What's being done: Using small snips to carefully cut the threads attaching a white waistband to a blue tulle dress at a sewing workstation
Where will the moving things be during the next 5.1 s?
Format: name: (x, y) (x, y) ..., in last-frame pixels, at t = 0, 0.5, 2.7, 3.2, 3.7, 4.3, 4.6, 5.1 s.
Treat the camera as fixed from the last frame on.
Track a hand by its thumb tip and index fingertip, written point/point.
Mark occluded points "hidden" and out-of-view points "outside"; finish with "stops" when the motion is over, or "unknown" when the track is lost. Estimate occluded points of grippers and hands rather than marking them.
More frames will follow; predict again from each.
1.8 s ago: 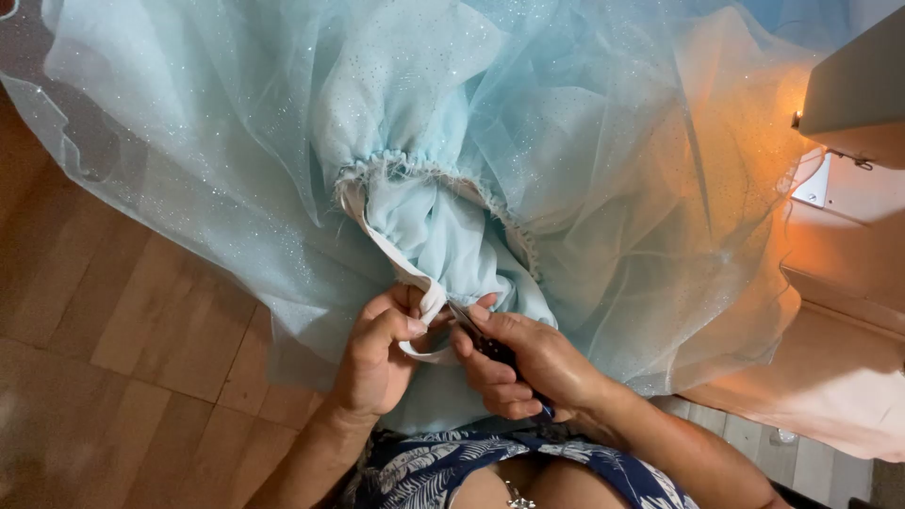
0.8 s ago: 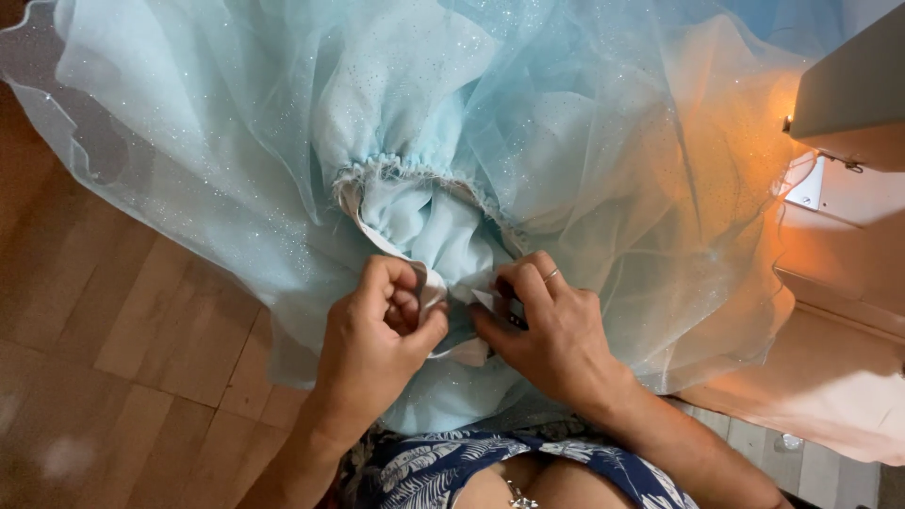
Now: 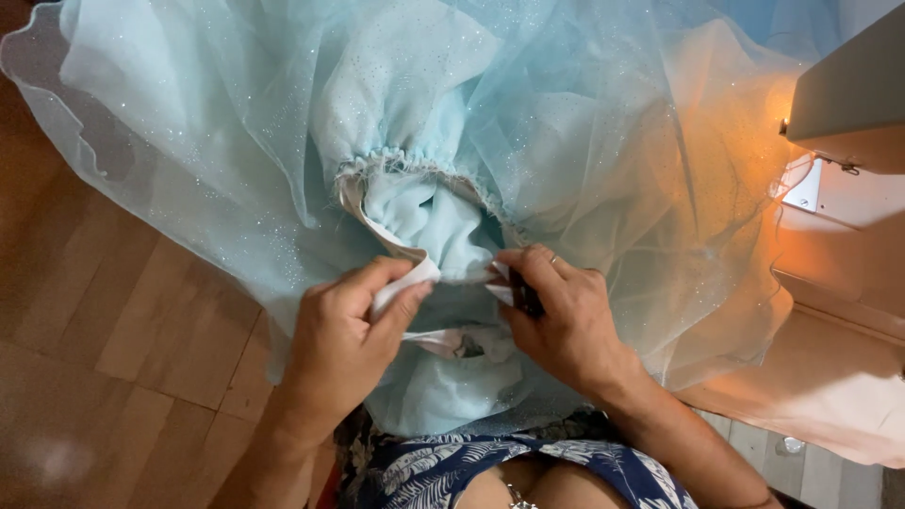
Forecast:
light blue tulle dress with white waistband: (431, 191) (439, 177) (468, 189) (467, 191) (467, 190) (440, 189) stops
small dark-handled thread snips: (520, 293) (546, 271) hidden hidden hidden (545, 292) (536, 297) (542, 338)
left hand: (424, 293)/(422, 272) (439, 232)/(423, 235) (447, 223)/(429, 243) (438, 223)/(429, 241) (438, 222)/(429, 241) (445, 303)/(439, 303) (451, 331)/(419, 322) (449, 320)/(441, 310)
right hand: (510, 295)/(504, 258) (506, 273)/(497, 256) unknown

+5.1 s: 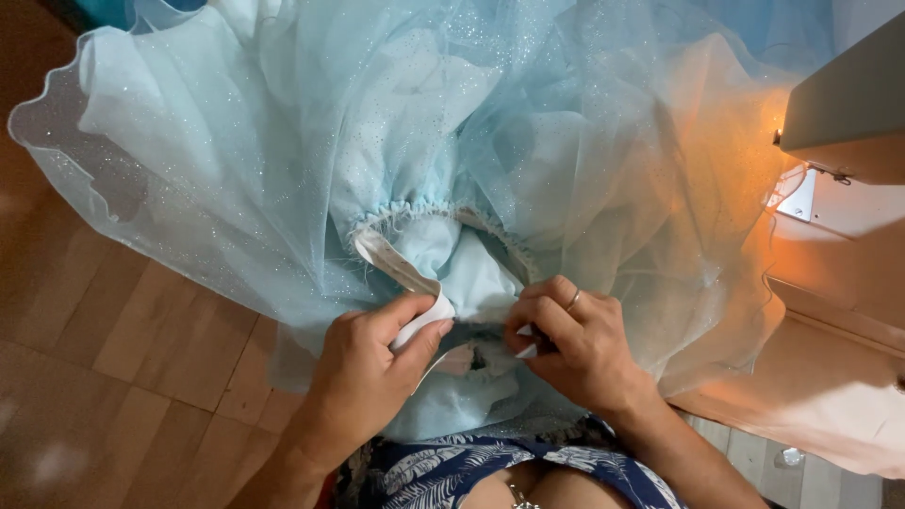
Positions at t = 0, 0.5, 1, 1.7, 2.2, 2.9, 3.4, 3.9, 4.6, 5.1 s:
small dark-handled thread snips: (539, 342) (535, 336) (519, 346) (498, 360) (500, 360) (505, 358) (505, 355) (507, 356) (500, 352) (494, 365)
left hand: (445, 326)/(437, 315) (450, 313)/(457, 302) (439, 306)/(446, 284) (441, 305)/(451, 293) (445, 311)/(455, 298) (439, 313)/(453, 297) (440, 314)/(455, 307) (426, 316)/(443, 310) (426, 322)/(448, 313) (423, 328)/(445, 318)
right hand: (537, 318)/(518, 321) (545, 342)/(495, 319) (502, 303)/(477, 319) (476, 316)/(457, 355) (475, 310)/(465, 351) (479, 309)/(467, 348) (477, 306)/(469, 346) (480, 310)/(467, 354) (469, 307)/(462, 348) (468, 322)/(464, 365)

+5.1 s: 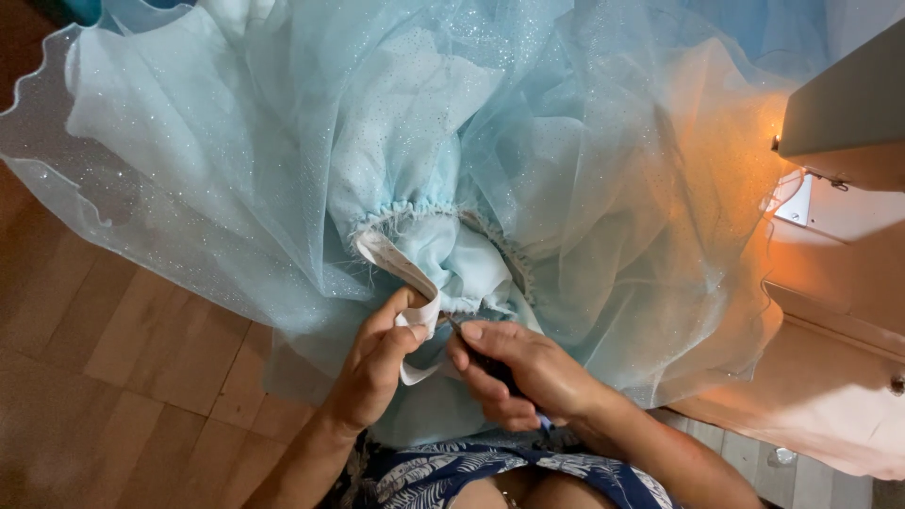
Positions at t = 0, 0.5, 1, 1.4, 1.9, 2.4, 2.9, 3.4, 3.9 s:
small dark-handled thread snips: (491, 366) (471, 309) (528, 320) (507, 331) (492, 338) (515, 340) (499, 354) stops
left hand: (419, 328)/(442, 319) (426, 311)/(401, 310) (404, 309)/(405, 317) (418, 304)/(416, 308) (449, 305)/(446, 302) (442, 298)/(442, 297) (443, 300)/(449, 294) (442, 304)/(454, 288) (435, 299)/(442, 302)
right hand: (465, 323)/(461, 366) (462, 304)/(462, 282) (509, 317)/(523, 303) (473, 322)/(486, 305) (493, 342)/(493, 324) (525, 335)/(505, 357) (474, 314)/(470, 346) stops

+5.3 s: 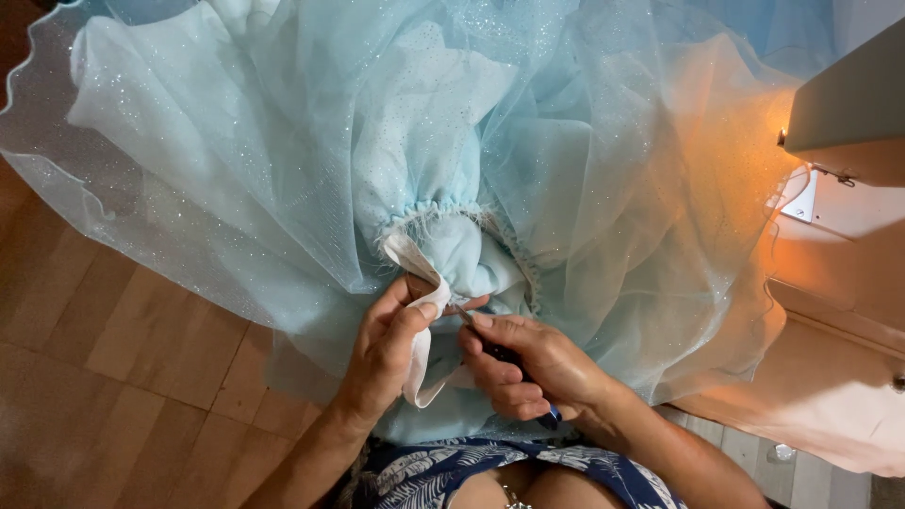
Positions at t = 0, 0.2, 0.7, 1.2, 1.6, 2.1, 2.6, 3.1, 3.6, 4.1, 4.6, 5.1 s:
small dark-handled thread snips: (505, 358) (500, 355) (499, 351) (497, 351) (494, 354) (488, 352) (516, 325) (475, 299) (495, 304) (513, 297) (472, 348) (473, 342)
left hand: (432, 311)/(458, 297) (427, 311)/(459, 287) (429, 316)/(459, 296) (426, 316)/(450, 300) (419, 321)/(454, 298) (419, 321)/(456, 296) (413, 314)/(404, 322) (413, 299)/(402, 304) (420, 305)/(411, 308) (409, 297)/(411, 293) stops
right hand: (471, 313)/(475, 351) (473, 314)/(469, 351) (469, 306)/(468, 345) (467, 307)/(471, 343) (465, 313)/(464, 348) (459, 307)/(460, 343) (465, 351)/(493, 317) (470, 304)/(465, 281) (469, 306)/(482, 295) (472, 312)/(492, 281) (455, 305)/(431, 345) (455, 289)/(437, 331)

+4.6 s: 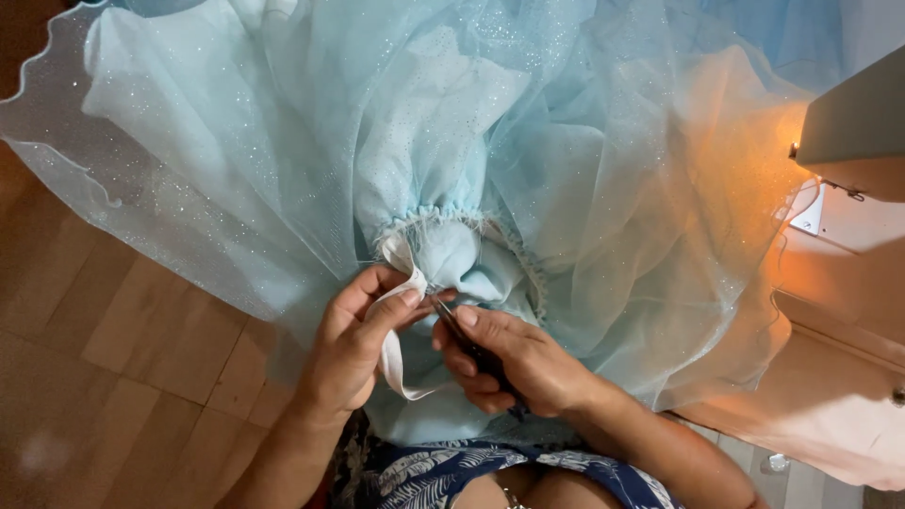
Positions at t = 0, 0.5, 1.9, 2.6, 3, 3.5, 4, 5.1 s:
light blue tulle dress with white waistband: (436, 198) (435, 197) (435, 197) (436, 198) (433, 200) (436, 200) (441, 204) (462, 185)
small dark-handled thread snips: (478, 351) (479, 345) (473, 343) (473, 356) (496, 294) (496, 297) (538, 301) (518, 342)
left hand: (416, 295)/(419, 287) (419, 293)/(421, 291) (409, 301)/(412, 298) (410, 299)/(416, 298) (435, 297)/(404, 281) (407, 283)/(408, 276) (407, 280)/(408, 282) (479, 216)/(504, 199)
right hand: (461, 308)/(436, 347) (461, 292)/(443, 333) (452, 291)/(436, 331) (452, 305)/(438, 354) (458, 296)/(478, 277) (467, 304)/(477, 288) (507, 308)/(508, 298) (479, 366)/(523, 347)

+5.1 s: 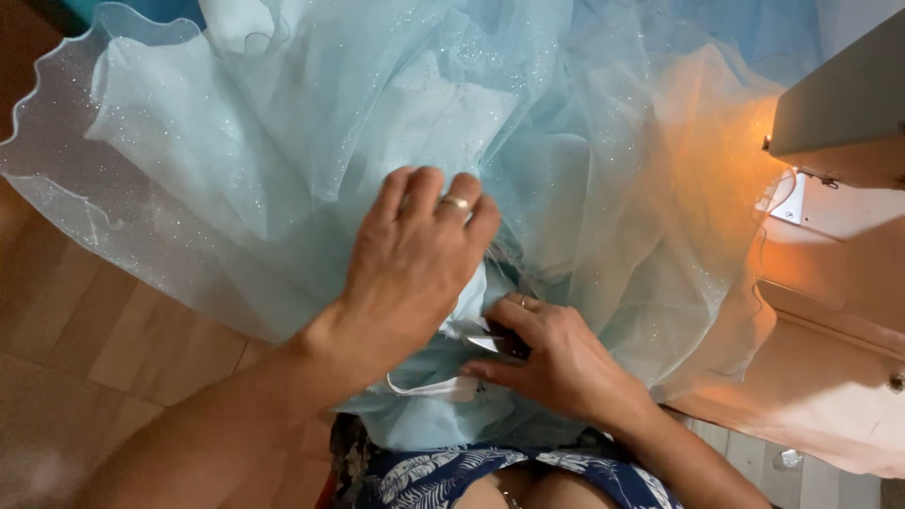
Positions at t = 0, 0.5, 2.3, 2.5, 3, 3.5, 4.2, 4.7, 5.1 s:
light blue tulle dress with white waistband: (438, 191) (444, 207) (422, 207) (446, 236) (471, 236) (444, 244) (433, 250) (429, 257) (427, 258)
small dark-handled thread snips: (502, 342) (444, 284) (552, 142) (549, 360) (529, 404) (499, 399) (508, 439) (508, 448) (511, 464)
left hand: (456, 220)/(478, 202) (459, 152)/(473, 168) unknown
right hand: (465, 367)/(507, 347) (461, 303)/(466, 286) (572, 139)/(576, 137) (547, 358)/(563, 354) (516, 391)/(522, 374) (514, 398)/(509, 382) (516, 418)/(511, 413) (517, 425)/(513, 419) (519, 445)/(513, 430)

